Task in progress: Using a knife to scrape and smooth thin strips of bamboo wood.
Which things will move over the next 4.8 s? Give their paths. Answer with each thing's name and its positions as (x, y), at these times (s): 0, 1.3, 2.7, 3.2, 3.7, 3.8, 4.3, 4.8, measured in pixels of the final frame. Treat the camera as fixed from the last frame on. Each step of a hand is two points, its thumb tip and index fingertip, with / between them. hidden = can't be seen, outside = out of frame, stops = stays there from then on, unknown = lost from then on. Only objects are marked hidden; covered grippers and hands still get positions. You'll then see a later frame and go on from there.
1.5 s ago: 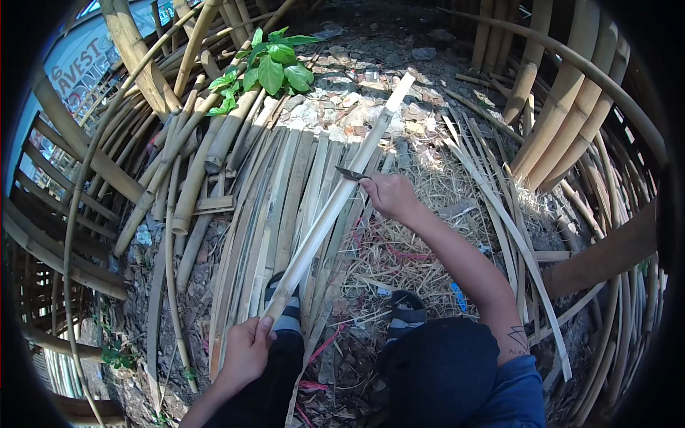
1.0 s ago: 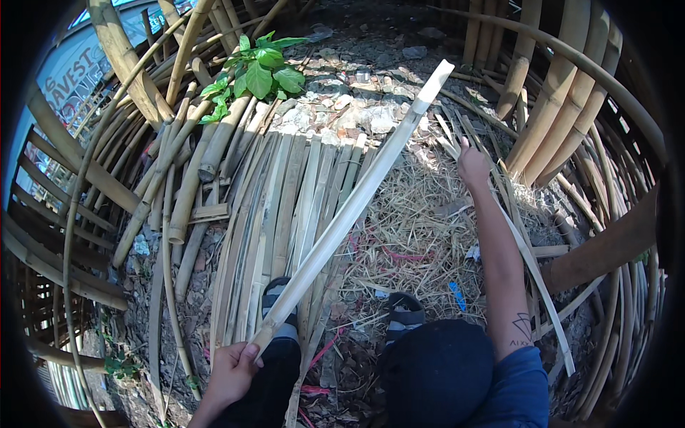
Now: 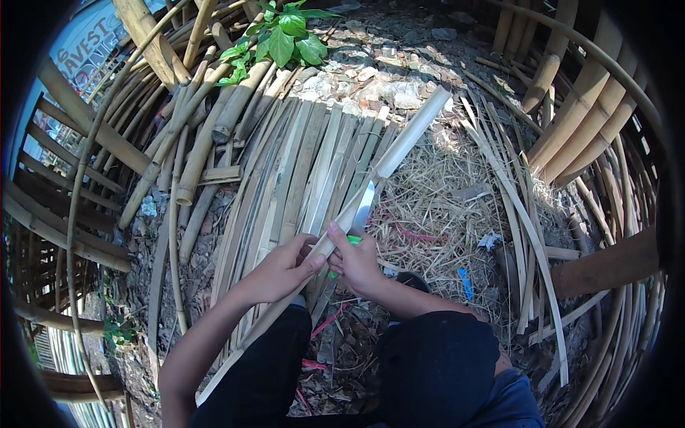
long pale bamboo strip: (345, 223) (388, 197) (337, 230) (353, 238) (353, 242) (346, 242) (346, 232) (333, 238)
knife with green handle: (360, 219) (355, 235) (390, 204) (344, 266) (456, 170) (485, 163) (323, 266) (371, 203)
left hand: (317, 257)/(312, 245) (347, 249)/(344, 269) (304, 275)/(303, 300) (311, 284)/(308, 308) (303, 293)/(301, 319) (301, 294)/(298, 317) (308, 282)/(298, 298) (299, 286)/(290, 302)
right hand: (332, 225)/(331, 235) (359, 253)/(377, 252) (396, 216)/(410, 219) (351, 274)/(368, 260) (456, 175)/(461, 192) (481, 168)/(479, 189) (329, 278)/(348, 274) (378, 215)/(389, 225)

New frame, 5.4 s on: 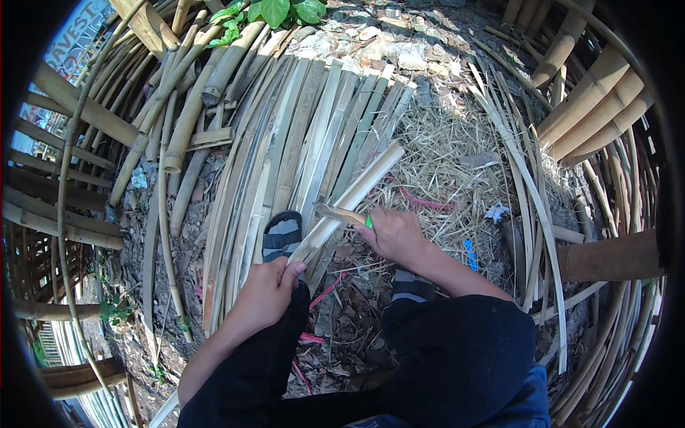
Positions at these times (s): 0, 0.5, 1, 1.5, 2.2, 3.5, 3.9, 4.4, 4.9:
long pale bamboo strip: (342, 209) (335, 206) (339, 206) (341, 202) (337, 211) (310, 181) (323, 182) (304, 187) (314, 194)
knife with green handle: (353, 218) (456, 141) (312, 243) (326, 231) (437, 127) (419, 151) (295, 233) (368, 144) (342, 180)
left hand: (301, 262)/(289, 284) (295, 263)/(286, 284) (301, 262)/(290, 283) (302, 257)/(290, 277) (293, 270)/(284, 292) (277, 251)/(270, 267) (284, 250)/(273, 259) (276, 249)/(266, 263) (281, 254)/(271, 267)
right hand: (354, 229)/(376, 222) (460, 146)/(456, 166) (320, 256)/(338, 245) (333, 240)/(355, 232) (441, 138)/(447, 156) (422, 154)/(418, 171) (302, 247)/(326, 236) (375, 160)/(386, 168) (345, 190)/(366, 192)

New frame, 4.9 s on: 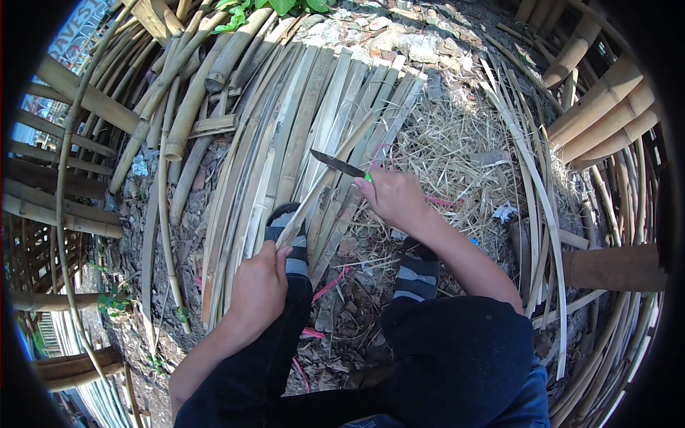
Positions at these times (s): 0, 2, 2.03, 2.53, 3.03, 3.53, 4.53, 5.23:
long pale bamboo strip: (321, 185) (334, 186) (335, 187) (326, 196) (330, 201) (340, 196) (339, 200) (334, 194)
knife with green handle: (351, 171) (369, 190) (347, 208) (349, 190) (367, 170) (329, 213) (311, 242) (370, 183)
left hand: (284, 248)/(274, 261) (294, 254)/(284, 267) (295, 254)/(285, 267) (290, 258)/(282, 276) (293, 262)/(283, 279) (300, 258)/(291, 276) (296, 259)/(291, 283) (290, 259)/(284, 284)
right hand: (354, 182)/(376, 185) (378, 203)/(393, 206) (361, 217)/(378, 216) (352, 203)/(374, 204) (370, 180)/(389, 185) (347, 217)/(363, 219) (325, 252)/(343, 244) (378, 195)/(386, 207)

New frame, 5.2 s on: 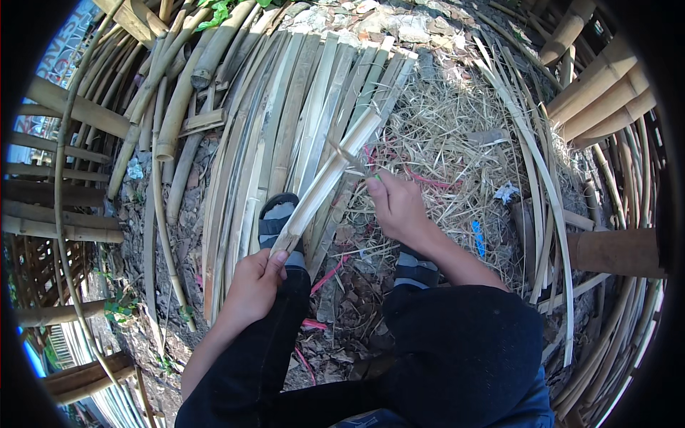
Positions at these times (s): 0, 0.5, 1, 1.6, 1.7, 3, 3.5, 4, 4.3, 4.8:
knife with green handle: (361, 168) (416, 121) (304, 238) (416, 120) (411, 137) (338, 210) (419, 114) (325, 217) (365, 165) (347, 176)
left hand: (283, 252)/(278, 278) (285, 253)/(281, 279) (282, 244)/(286, 277) (279, 239)/(284, 274) (278, 238)/(283, 273) (285, 248)/(287, 283) (279, 246)/(284, 280) (287, 251)/(288, 279) (281, 254)/(282, 281) (280, 251)/(282, 277)
right hand: (369, 180)/(379, 193) (412, 135)/(418, 157) (315, 248)/(333, 231) (414, 131)/(415, 147) (405, 146)/(407, 160) (352, 208)/(370, 202) (419, 127)/(428, 139) (332, 232)/(354, 222) (371, 178)/(390, 175) (360, 186)/(373, 192)

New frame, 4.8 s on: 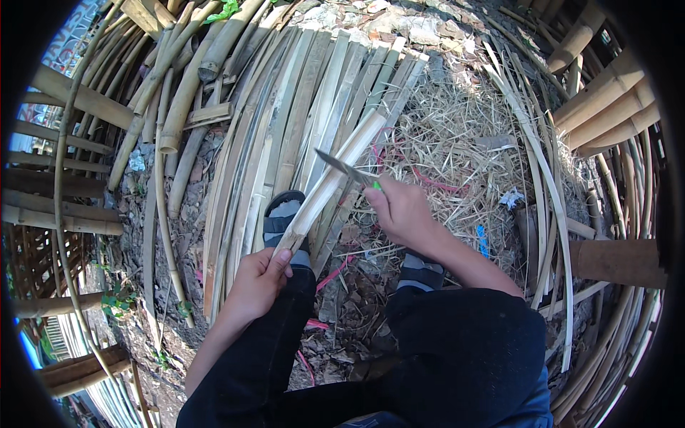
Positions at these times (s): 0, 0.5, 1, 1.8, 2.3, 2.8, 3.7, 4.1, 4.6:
long pale bamboo strip: (329, 184) (331, 184) (324, 183) (369, 217) (345, 184) (354, 191) (345, 192) (350, 185) (373, 202)
knife with green handle: (359, 177) (345, 195) (388, 149) (475, 101) (353, 207) (383, 197) (433, 163) (310, 257) (318, 276)
left hand: (287, 250)/(288, 277) (290, 253)/(289, 280) (281, 249)/(285, 280) (294, 268)/(294, 301) (286, 251)/(293, 287) (290, 252)/(295, 287) (299, 255)/(302, 281) (299, 258)/(308, 265) (307, 281)/(318, 273)
right hand: (372, 187)/(384, 193) (352, 204)/(373, 196) (399, 164)/(403, 173) (473, 113)/(469, 128) (358, 219)/(379, 213) (394, 207)/(405, 211) (433, 165)/(428, 186) (320, 271)/(335, 267) (325, 286)/(330, 294)

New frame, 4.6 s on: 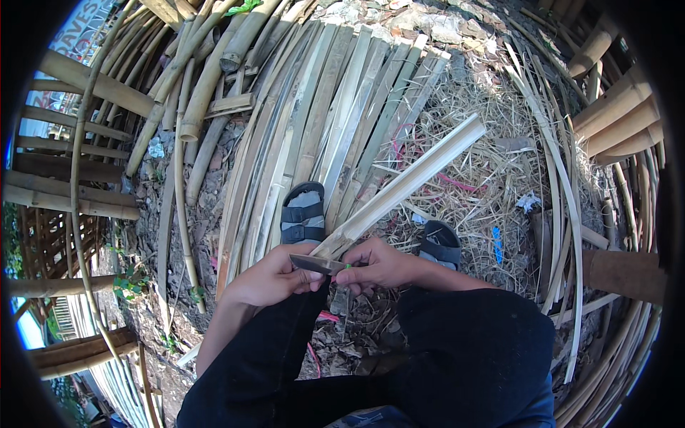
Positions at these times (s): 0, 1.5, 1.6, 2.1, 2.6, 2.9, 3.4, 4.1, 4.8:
long pale bamboo strip: (390, 196) (392, 197) (388, 189) (375, 176) (382, 177) (398, 198) (386, 190) (334, 193) (354, 166)
knife with green handle: (331, 267) (329, 266) (327, 261) (322, 250) (325, 255) (319, 272) (319, 261) (422, 187) (322, 232)
left hand: (320, 271)/(332, 264) (321, 261)/(328, 277) (320, 259)/(327, 275) (315, 246)/(326, 264) (315, 240)/(323, 260) (322, 242)/(324, 266) (320, 232)/(322, 266) (287, 243)/(294, 270) (302, 230)/(307, 251)
right hand: (338, 278)/(342, 286) (338, 277)/(349, 297) (334, 273)/(344, 292) (330, 263)/(324, 263) (332, 267)/(340, 280) (329, 283)/(341, 292) (330, 273)/(333, 273) (418, 189)/(412, 211) (328, 251)/(352, 234)

